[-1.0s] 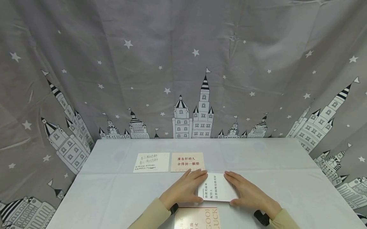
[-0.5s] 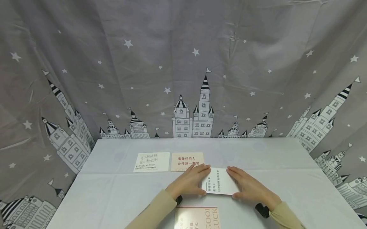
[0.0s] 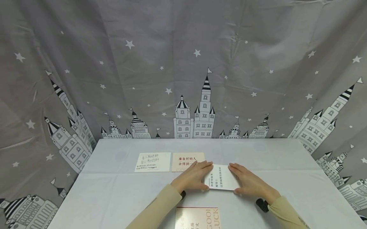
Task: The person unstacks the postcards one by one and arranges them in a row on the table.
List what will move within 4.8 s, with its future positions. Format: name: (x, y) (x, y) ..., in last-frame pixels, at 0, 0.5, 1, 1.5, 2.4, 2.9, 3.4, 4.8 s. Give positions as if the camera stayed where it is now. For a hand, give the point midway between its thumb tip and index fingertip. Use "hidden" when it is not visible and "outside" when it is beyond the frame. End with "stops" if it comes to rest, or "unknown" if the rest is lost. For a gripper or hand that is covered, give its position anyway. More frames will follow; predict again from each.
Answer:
white postcard with vertical black text: (223, 177) (224, 172) (223, 168) (222, 165) stops
left hand: (204, 176) (205, 172) (206, 168) (206, 165) (205, 161) (205, 161) (205, 162) (199, 173)

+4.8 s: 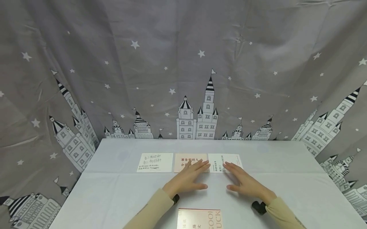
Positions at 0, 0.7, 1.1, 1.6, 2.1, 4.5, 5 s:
left hand: (202, 174) (193, 186) (188, 195) (184, 211) (183, 219) (184, 225) (176, 220)
right hand: (218, 175) (216, 191) (215, 201) (211, 214) (205, 222) outside (197, 226)

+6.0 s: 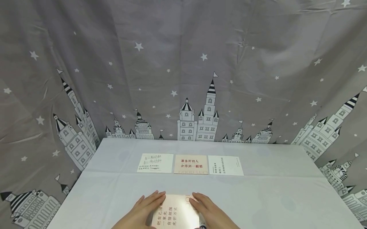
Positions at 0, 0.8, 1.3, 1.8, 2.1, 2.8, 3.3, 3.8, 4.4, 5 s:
pink GOOD LUCK postcard: (177, 212) (161, 203) (149, 200) (142, 196) (137, 195) (135, 194) stops
left hand: (159, 211) (140, 205) (130, 202) (123, 197) (119, 196) (116, 193) (115, 194) (121, 194) (132, 198) (151, 206)
right hand: (182, 214) (169, 205) (158, 202) (149, 197) (145, 196) (140, 196) (140, 195) (143, 193) (156, 196) (180, 199)

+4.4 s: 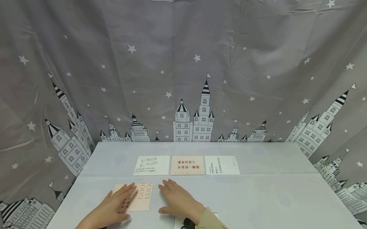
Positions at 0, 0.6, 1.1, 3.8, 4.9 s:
white postcard with blue circles: (197, 226) (197, 226) (197, 226) (194, 228) (181, 211)
left hand: (128, 202) (148, 209) (163, 218) outside (162, 215)
right hand: (153, 198) (178, 200) (194, 207) outside (186, 212)

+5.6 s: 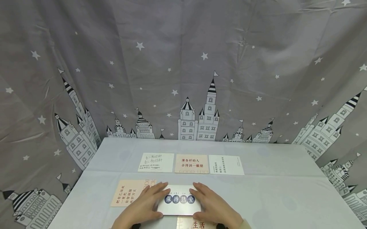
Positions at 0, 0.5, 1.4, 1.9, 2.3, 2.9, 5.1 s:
left hand: (160, 202) (158, 197) (160, 194) (160, 195) (166, 200) (180, 217) outside
right hand: (185, 201) (182, 197) (180, 194) (181, 194) (187, 198) (194, 207) unknown

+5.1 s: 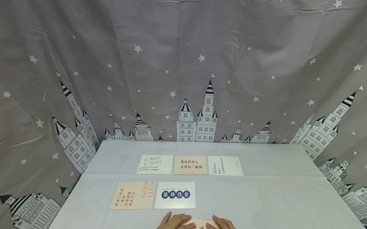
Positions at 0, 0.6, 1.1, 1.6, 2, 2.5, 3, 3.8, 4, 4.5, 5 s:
pink postcard with four large red characters: (200, 228) (200, 228) (201, 228) (204, 225) (209, 221) (212, 216) (216, 209) (219, 197) (219, 195) stops

